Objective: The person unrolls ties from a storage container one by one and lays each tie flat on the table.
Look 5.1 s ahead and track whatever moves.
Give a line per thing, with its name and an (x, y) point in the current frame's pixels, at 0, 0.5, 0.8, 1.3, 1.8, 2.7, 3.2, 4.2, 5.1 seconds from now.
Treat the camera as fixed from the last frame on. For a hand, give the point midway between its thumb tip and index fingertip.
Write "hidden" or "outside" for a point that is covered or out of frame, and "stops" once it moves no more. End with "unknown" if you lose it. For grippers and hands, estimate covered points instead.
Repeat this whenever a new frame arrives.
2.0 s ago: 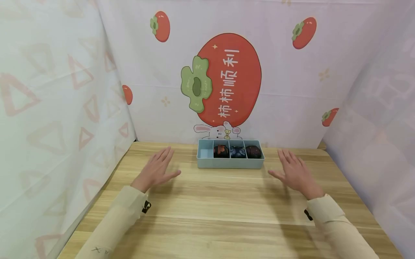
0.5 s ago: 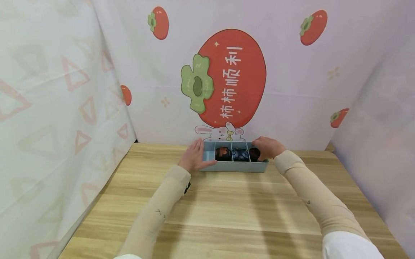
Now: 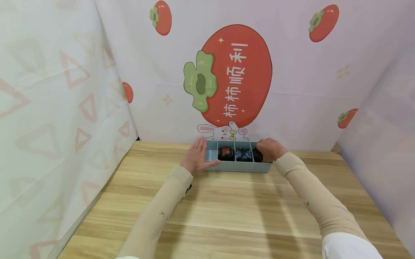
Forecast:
dark brown floral tie: (258, 155) (257, 155) (257, 155) (257, 153) (259, 148) (262, 166) (252, 188) (239, 202) (247, 202)
right hand: (261, 157) (260, 156) (259, 156) (258, 156) (263, 151) (264, 171) (256, 193) (240, 204) (252, 202)

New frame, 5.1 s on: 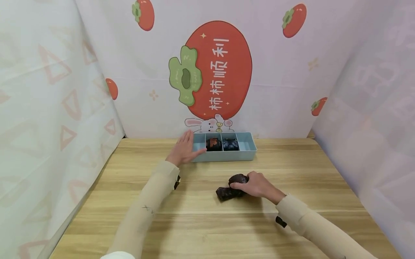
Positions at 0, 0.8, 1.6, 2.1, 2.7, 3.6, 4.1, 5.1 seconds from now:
dark brown floral tie: (235, 186) (239, 187) (236, 187) (225, 189) (224, 190) (235, 188) (238, 188) (228, 189)
left hand: (199, 141) (231, 190) (220, 194) (212, 193) (210, 194) (209, 194) (209, 194) (202, 193)
right hand: (239, 187) (247, 188) (239, 184) (222, 182) (224, 183) (249, 180) (258, 181) (242, 183)

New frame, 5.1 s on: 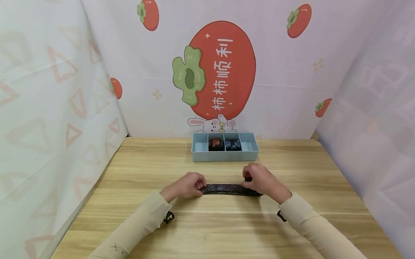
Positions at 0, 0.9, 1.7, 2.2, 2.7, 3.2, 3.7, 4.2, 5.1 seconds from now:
left hand: (204, 193) (197, 193) (187, 195) (187, 195) (187, 195) (187, 195) (184, 195) stops
right hand: (244, 183) (263, 186) (252, 185) (245, 186) (256, 187) (266, 187) (273, 186) (264, 183) (276, 185)

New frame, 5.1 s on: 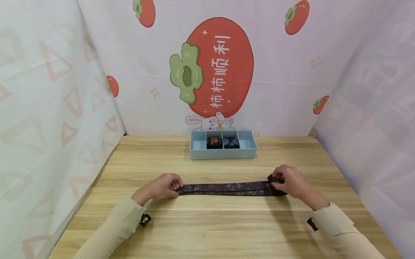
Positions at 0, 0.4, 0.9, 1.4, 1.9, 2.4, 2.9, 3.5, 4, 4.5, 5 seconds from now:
left hand: (179, 193) (176, 193) (172, 193) (170, 193) (165, 194) (164, 194) (164, 194) (163, 194) (162, 194) (157, 194) (151, 195)
right hand: (274, 183) (277, 182) (275, 180) (267, 182) (276, 184) (269, 183) (275, 184) (292, 181) (282, 182) (284, 183) (294, 182)

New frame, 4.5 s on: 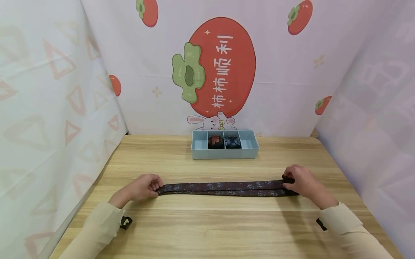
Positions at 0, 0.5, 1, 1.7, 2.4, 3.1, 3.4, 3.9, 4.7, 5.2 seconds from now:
dark brown floral tie: (229, 189) (228, 188) (225, 188) (228, 188) (229, 188) (230, 187) (232, 187) (234, 185) (232, 179) (229, 171)
left hand: (159, 193) (152, 194) (151, 194) (149, 193) (145, 192) (145, 192) (143, 191) (141, 188) (141, 181) (142, 171)
right hand: (286, 184) (296, 183) (285, 182) (296, 182) (302, 179) (305, 182) (316, 179) (330, 182) (322, 176) (316, 169)

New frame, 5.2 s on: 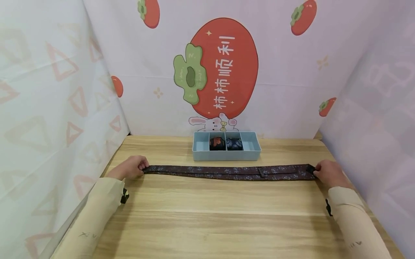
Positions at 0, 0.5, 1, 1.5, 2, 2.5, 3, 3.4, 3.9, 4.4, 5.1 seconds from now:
navy blue patterned tie: (235, 144) (235, 144) (235, 144) (235, 144) (235, 144) (228, 143) (228, 145) (228, 144) (228, 143) (229, 141) (232, 129)
left hand: (143, 172) (144, 166) (173, 139) (199, 137) (205, 140) unknown

